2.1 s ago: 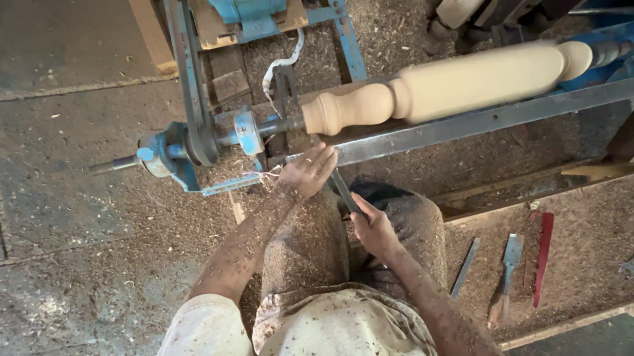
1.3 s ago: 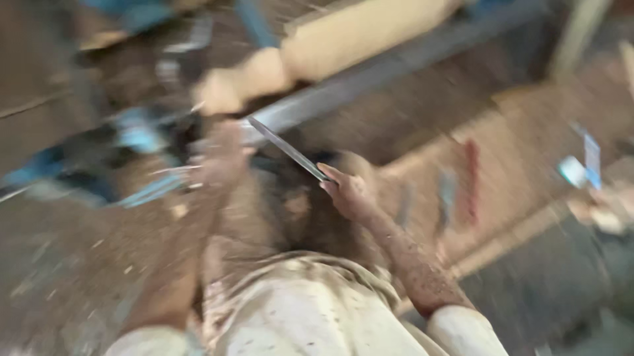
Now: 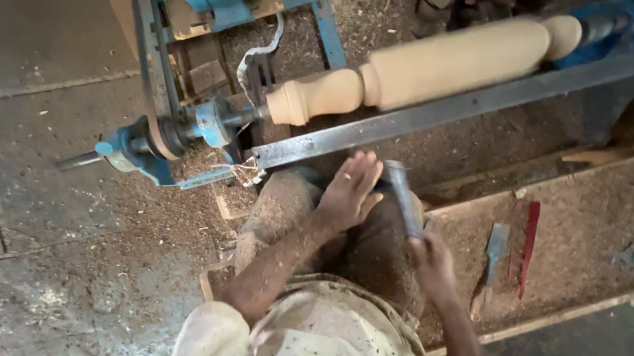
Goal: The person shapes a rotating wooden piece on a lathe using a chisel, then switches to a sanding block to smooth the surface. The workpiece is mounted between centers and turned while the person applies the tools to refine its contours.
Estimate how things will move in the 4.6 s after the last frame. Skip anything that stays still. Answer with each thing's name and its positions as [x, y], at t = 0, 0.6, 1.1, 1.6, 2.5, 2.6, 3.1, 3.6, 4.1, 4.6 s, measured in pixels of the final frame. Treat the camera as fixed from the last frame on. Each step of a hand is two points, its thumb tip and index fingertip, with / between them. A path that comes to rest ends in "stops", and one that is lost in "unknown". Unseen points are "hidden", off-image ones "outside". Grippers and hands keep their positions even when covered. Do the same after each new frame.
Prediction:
flat steel chisel: [409, 213] [346, 171] [344, 169] [344, 168] [350, 162] [350, 160] [347, 165] [339, 172] [327, 182] [317, 187]
left hand: [383, 195]/[380, 158] [320, 172]/[336, 144] [320, 169]/[333, 142] [319, 168]/[333, 143] [325, 167]/[335, 141] [324, 167]/[335, 142] [325, 164]/[334, 142] [328, 165]/[329, 143] [325, 161]/[324, 143] [321, 155]/[319, 143]
right hand: [415, 242]/[417, 240] [352, 190]/[351, 168] [349, 187]/[348, 163] [347, 187]/[352, 166] [359, 170]/[353, 155] [357, 169]/[352, 152] [351, 175]/[351, 155] [342, 186]/[347, 166] [323, 194]/[333, 172] [310, 198]/[324, 178]

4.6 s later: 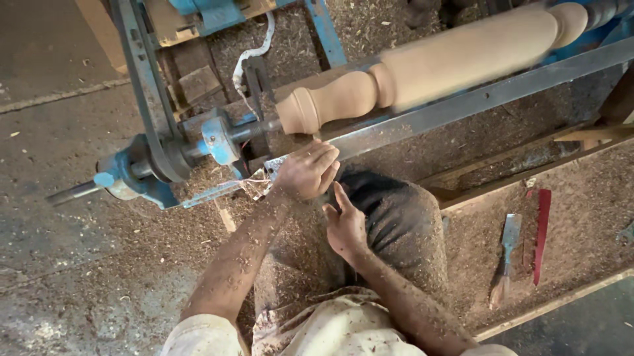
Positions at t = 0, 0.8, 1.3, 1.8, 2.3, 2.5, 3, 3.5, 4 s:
flat steel chisel: [333, 195] [308, 215] [298, 212] [297, 210] [298, 211] [300, 212] [317, 209] [327, 205] [340, 197]
left hand: [339, 164]/[335, 151] [301, 183]/[318, 162] [305, 182]/[313, 158] [308, 181]/[315, 155] [314, 174]/[313, 153] [317, 172]/[318, 150] [311, 168]/[323, 149] [315, 170]/[324, 148] [320, 171]/[328, 146]
right hand: [327, 207]/[338, 185] [307, 206]/[298, 210] [299, 203]/[290, 205] [297, 200]/[287, 201] [297, 198]/[290, 201] [300, 198]/[291, 202] [314, 199]/[308, 205] [325, 198]/[319, 204] [337, 193]/[332, 199]

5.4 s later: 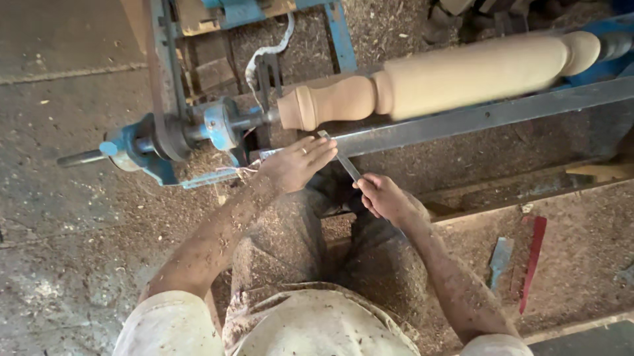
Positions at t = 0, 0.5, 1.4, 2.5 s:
flat steel chisel: [360, 182] [358, 181] [341, 193] [295, 203]
left hand: [315, 169]/[340, 144] [317, 167]/[338, 140] [313, 180]/[333, 152] [303, 168]/[306, 145]
right hand: [358, 180]/[353, 189] [357, 179]/[352, 188] [334, 196]/[331, 205] [294, 193]/[300, 176]

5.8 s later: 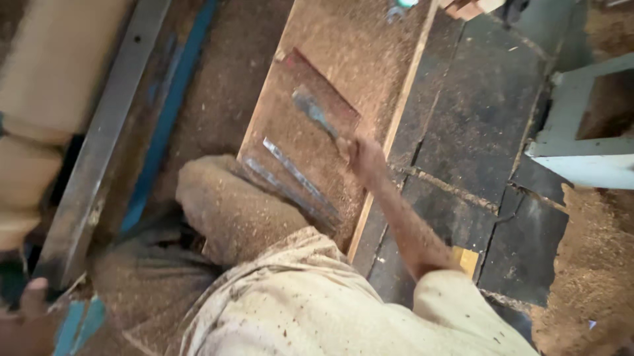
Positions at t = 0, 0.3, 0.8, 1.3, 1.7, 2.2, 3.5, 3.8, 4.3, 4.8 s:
red folded sandpaper strip: [322, 91] [322, 77] [360, 74] [144, 174] [201, 277] [94, 233] hidden [145, 215] outside outside
right hand: [342, 135]/[345, 130] [337, 92]/[340, 87] [368, 66]/[369, 57] [160, 246]/[152, 243] [134, 285]/[140, 291] [84, 255]/[79, 252] unknown

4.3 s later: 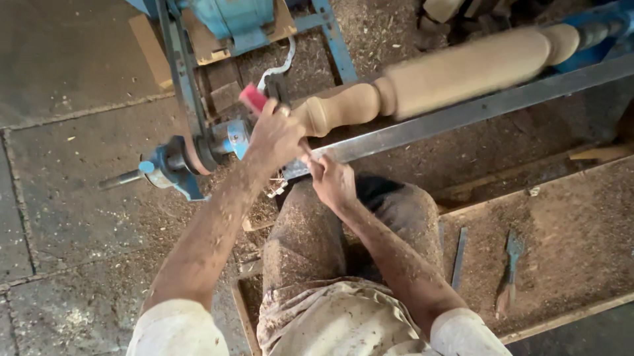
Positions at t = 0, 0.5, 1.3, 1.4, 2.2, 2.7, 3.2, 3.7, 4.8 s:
red folded sandpaper strip: [278, 126] [282, 94] [282, 97] [286, 95] [288, 93] [292, 93] [284, 95] [292, 93] [286, 93]
left hand: [305, 147]/[297, 140] [308, 109]/[302, 111] [310, 104]/[306, 107] [312, 106]/[309, 108] [312, 105]/[308, 108] [313, 107]/[310, 111] [309, 112]/[306, 111] [315, 122]/[313, 113] [312, 107]/[308, 107]
right hand: [305, 148]/[313, 155] [299, 121]/[302, 125] [300, 121]/[301, 121] [302, 121]/[303, 120] [301, 120]/[304, 119] [302, 122]/[304, 118] [298, 122]/[302, 122] [308, 121]/[309, 112] [301, 121]/[302, 121]

